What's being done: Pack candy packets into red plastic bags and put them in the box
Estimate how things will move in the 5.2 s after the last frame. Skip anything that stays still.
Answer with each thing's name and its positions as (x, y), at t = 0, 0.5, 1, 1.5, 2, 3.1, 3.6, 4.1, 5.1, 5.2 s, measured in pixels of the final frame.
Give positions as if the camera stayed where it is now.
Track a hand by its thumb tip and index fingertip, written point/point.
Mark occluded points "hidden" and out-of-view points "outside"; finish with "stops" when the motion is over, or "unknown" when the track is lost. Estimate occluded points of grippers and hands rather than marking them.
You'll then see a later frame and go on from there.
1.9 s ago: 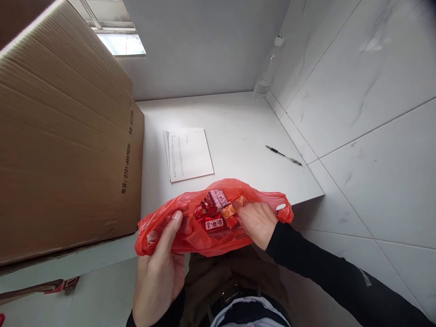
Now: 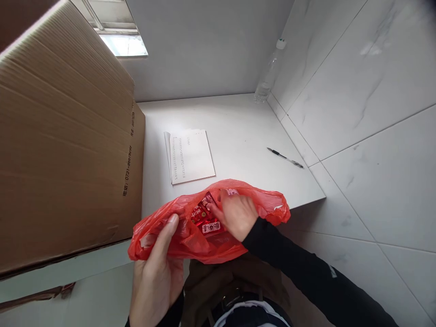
red plastic bag of candy packets: (204, 223) (205, 223) (205, 223) (207, 225) (208, 226) (216, 304) (175, 297) (104, 307) (176, 239) (188, 245)
left hand: (178, 215)/(178, 212) (180, 217)/(180, 213) (179, 216)/(176, 216) (179, 216)/(178, 214) (181, 225)/(173, 212) (167, 295)/(171, 298) outside/(174, 279) (189, 311)/(199, 283) (172, 234)/(175, 227) (176, 226)/(179, 216)
right hand: (215, 202)/(224, 201) (198, 213)/(211, 205) unknown

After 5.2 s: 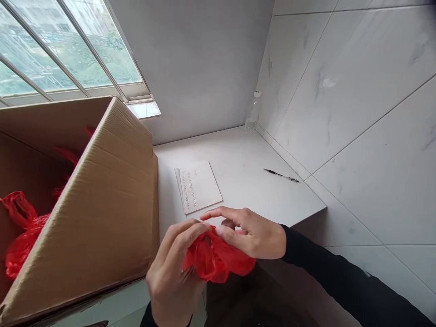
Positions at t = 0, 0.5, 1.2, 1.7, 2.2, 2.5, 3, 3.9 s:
red plastic bag of candy packets: (218, 255) (220, 244) (230, 245) (220, 229) (218, 230) (216, 232) (212, 235) (208, 234)
left hand: (206, 243)/(211, 231) (212, 247)/(219, 239) (221, 246)/(233, 223) (207, 241)/(212, 222) (196, 246)/(199, 225) (177, 260)/(189, 265) (204, 238)/(205, 243) (212, 237)/(196, 227)
right hand: (217, 232)/(203, 228) (231, 232)/(224, 229) (241, 224)/(237, 223) (243, 212)/(243, 212) (236, 214)/(235, 215) (250, 208)/(254, 216) (238, 211)/(239, 220) (222, 243)/(213, 221)

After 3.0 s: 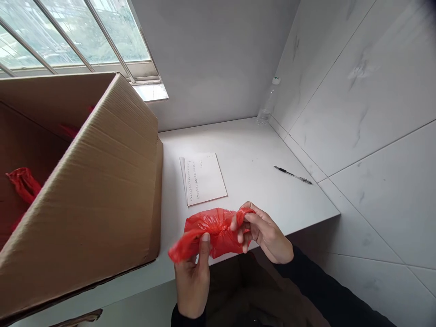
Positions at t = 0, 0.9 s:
left hand: (205, 235)/(206, 240) (213, 233)/(197, 220)
right hand: (244, 211)/(244, 220) (223, 239)/(215, 216)

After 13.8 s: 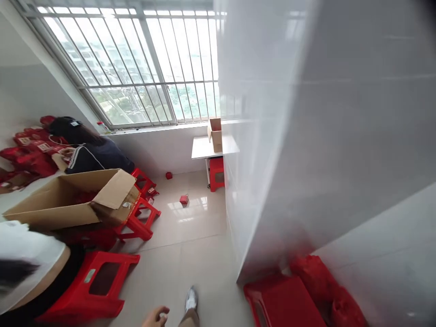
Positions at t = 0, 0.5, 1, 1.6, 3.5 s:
red plastic bag of candy packets: hidden (184, 230) (194, 156) (229, 126) (254, 131)
left hand: (173, 314)/(170, 315) (181, 230)/(187, 222) (194, 153)/(194, 157) (228, 122)/(229, 124) (247, 131)/(248, 132)

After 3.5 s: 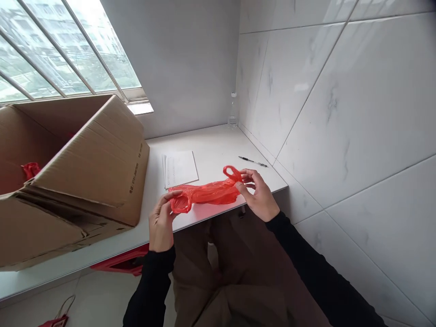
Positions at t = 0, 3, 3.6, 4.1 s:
red plastic bag of candy packets: (206, 193) (197, 194) (199, 197) (200, 195)
left hand: (170, 198)/(179, 195) (177, 178)/(176, 180) (172, 179)/(179, 182) (177, 179)/(178, 191)
right hand: (238, 182)/(239, 174) (214, 186)/(212, 192) (220, 200)/(215, 197) (222, 196)/(216, 192)

